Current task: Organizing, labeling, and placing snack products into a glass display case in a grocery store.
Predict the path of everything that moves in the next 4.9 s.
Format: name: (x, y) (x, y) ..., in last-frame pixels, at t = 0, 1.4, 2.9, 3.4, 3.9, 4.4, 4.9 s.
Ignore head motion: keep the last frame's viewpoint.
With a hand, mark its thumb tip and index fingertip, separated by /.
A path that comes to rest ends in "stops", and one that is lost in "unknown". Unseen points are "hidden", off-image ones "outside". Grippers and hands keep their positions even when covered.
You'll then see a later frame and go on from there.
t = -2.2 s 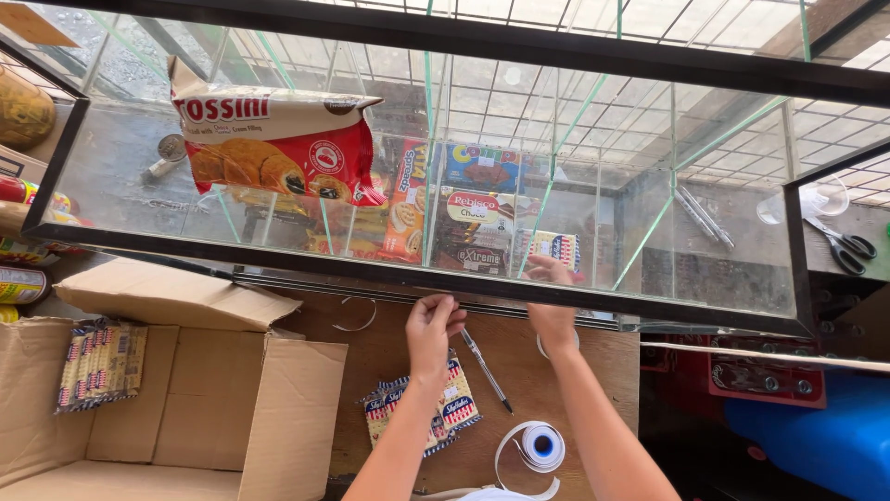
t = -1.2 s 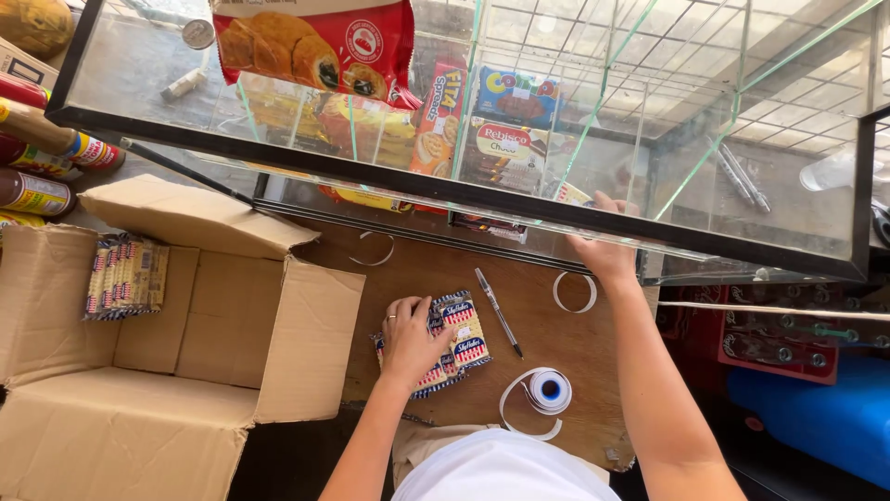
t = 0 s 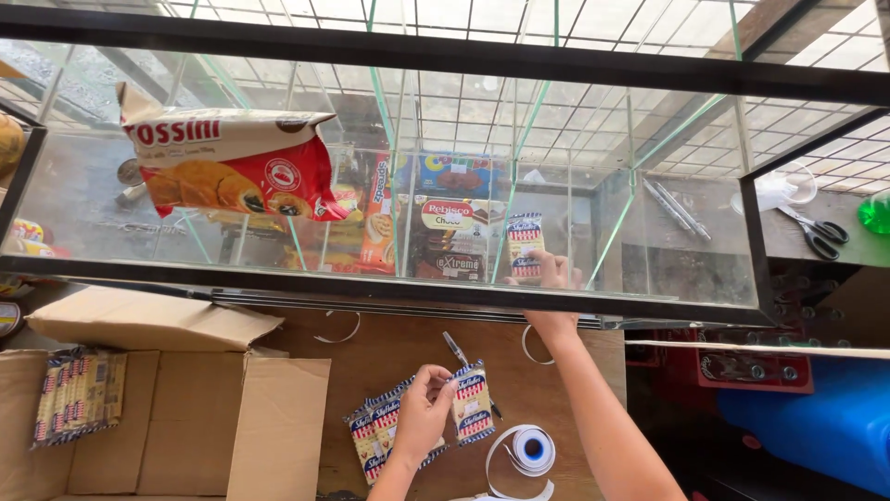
SkyFlakes cracker packet: (524, 245) (533, 213) hidden hidden hidden hidden hidden
SkyFlakes cracker packet: (471, 402) (532, 268) (542, 217) stops
SkyFlakes cracker packet: hidden (406, 412) (406, 412) (398, 430) (410, 438) (426, 420) (443, 414)
left hand: (456, 384)/(452, 382) (515, 283)/(518, 273) (432, 423)/(434, 411) (383, 454)/(360, 432) (390, 434)/(390, 430) (409, 428)/(409, 425) (430, 423)/(428, 418)
right hand: (513, 283)/(533, 252) (569, 265)/(584, 253) (488, 373)/(489, 358) (399, 455)/(398, 414) (406, 456)/(402, 430) (438, 425)/(432, 419) (449, 420)/(452, 412)

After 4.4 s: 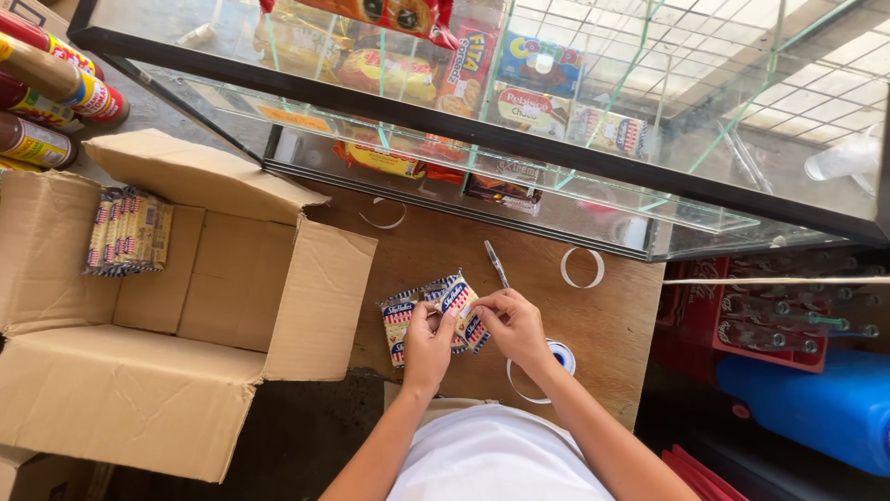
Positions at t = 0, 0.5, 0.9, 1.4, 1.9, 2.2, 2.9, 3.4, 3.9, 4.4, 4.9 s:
SkyFlakes cracker packet: (463, 312) (481, 307) (488, 304) (497, 303) (501, 304) (507, 302) (590, 229) (603, 137) (590, 128) (609, 128) (609, 128)
SkyFlakes cracker packet: (435, 294) (435, 294) (435, 294) (435, 294) (435, 294) (435, 294) (435, 294) (435, 294) (435, 294) (435, 294) (443, 312)
left hand: (453, 309)/(451, 308) (474, 306)/(471, 303) (483, 304)/(477, 302) (493, 304)/(487, 302) (494, 297)/(489, 290) (497, 293)/(495, 286) (563, 223)/(567, 223) (565, 149)/(580, 153) (560, 144)/(568, 150) (536, 280)/(537, 279) (433, 335)/(428, 315)
right hand: (480, 311)/(475, 305) (490, 309)/(493, 304) (495, 308)/(497, 302) (503, 305)/(505, 302) (510, 301)/(510, 298) (517, 296)/(526, 287) (609, 248)/(613, 244) (630, 147)/(633, 140) (621, 133)/(626, 127) (586, 222)/(586, 217) (468, 314)/(467, 301)

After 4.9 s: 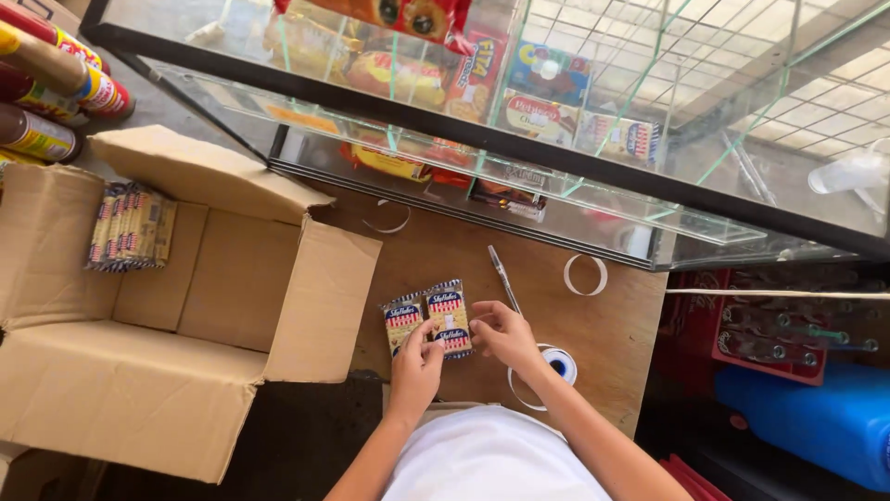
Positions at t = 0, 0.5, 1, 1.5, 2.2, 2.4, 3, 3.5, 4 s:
SkyFlakes cracker packet: (449, 320) (466, 331) (479, 317) (481, 317) stops
left hand: (439, 344)/(434, 323) (455, 330)/(460, 331) (468, 328)/(474, 327) (474, 331)/(472, 332) stops
right hand: (475, 323)/(474, 310) (480, 334)/(476, 323) (501, 323)/(494, 321) (501, 321)/(492, 320) (502, 319)/(493, 321) (498, 322)/(490, 325) (496, 322)/(495, 326) (502, 321)/(500, 322) (495, 325)/(494, 331)

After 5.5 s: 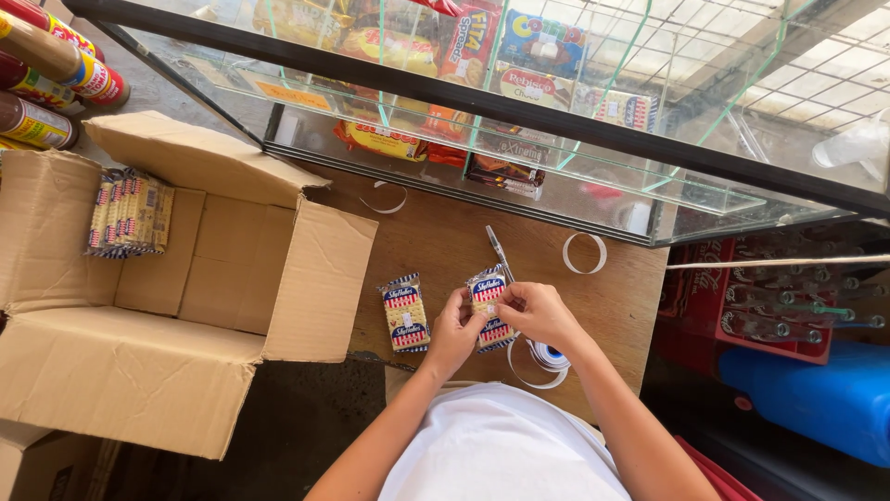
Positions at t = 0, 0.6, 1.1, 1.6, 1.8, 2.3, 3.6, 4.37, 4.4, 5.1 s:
SkyFlakes cracker packet: (491, 308) (491, 306) (491, 306) (493, 306) (493, 307) (496, 307) (630, 152) (604, 108) (602, 106) (612, 99)
left hand: (484, 311)/(479, 289) (492, 307)/(482, 290) (487, 305)/(480, 288) (485, 306)/(479, 290) (489, 306)/(482, 291) (487, 308)/(482, 292) (494, 269)/(496, 264) (603, 180)/(597, 141) (607, 173)/(598, 132) (609, 156)/(598, 119)
right hand: (498, 309)/(501, 308) (497, 307)/(501, 304) (496, 303)/(503, 302) (500, 301)/(509, 283) (500, 302)/(509, 283) (502, 303)/(509, 284) (652, 172)/(653, 166) (643, 111)/(651, 108) (642, 111)/(650, 108) (644, 108)/(658, 103)

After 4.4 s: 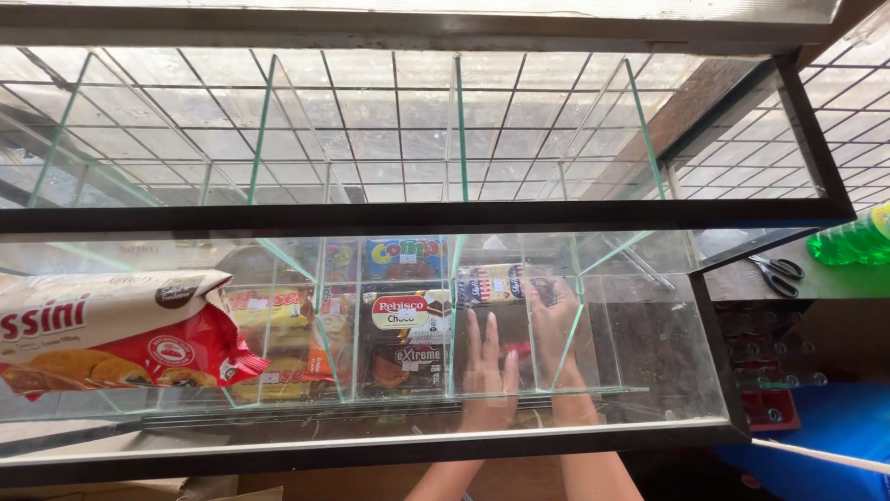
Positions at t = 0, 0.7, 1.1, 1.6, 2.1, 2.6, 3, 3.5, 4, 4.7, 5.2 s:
left hand: (514, 357)/(493, 316) (510, 340)/(488, 305) (453, 467)/(455, 450) outside outside outside outside outside outside outside outside
right hand: (528, 283)/(535, 273) (528, 282)/(540, 270) (525, 373)/(536, 352) outside/(447, 482) outside outside outside outside outside outside outside

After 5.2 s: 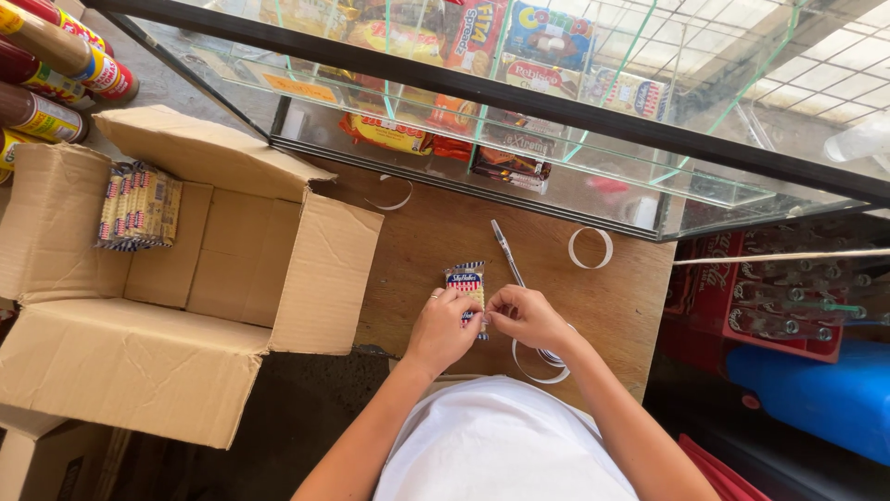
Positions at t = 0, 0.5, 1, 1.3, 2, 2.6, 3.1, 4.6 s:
SkyFlakes cracker packet: (467, 296) (467, 296) (467, 296) (467, 296) (465, 302) (465, 301) (467, 300) (656, 131)
left hand: (479, 316)/(478, 311) (471, 297)/(467, 297) (466, 300)/(463, 301) (463, 303)/(459, 306) (464, 306)/(456, 310) (462, 304)/(455, 308) (454, 299)/(444, 300) (606, 177)/(585, 156)
right hand: (489, 317)/(493, 314) (483, 298)/(485, 307) (476, 300)/(477, 306) (473, 303)/(472, 307) (469, 300)/(478, 300) (467, 299)/(479, 299) (474, 294)/(489, 302) (660, 161)/(675, 154)

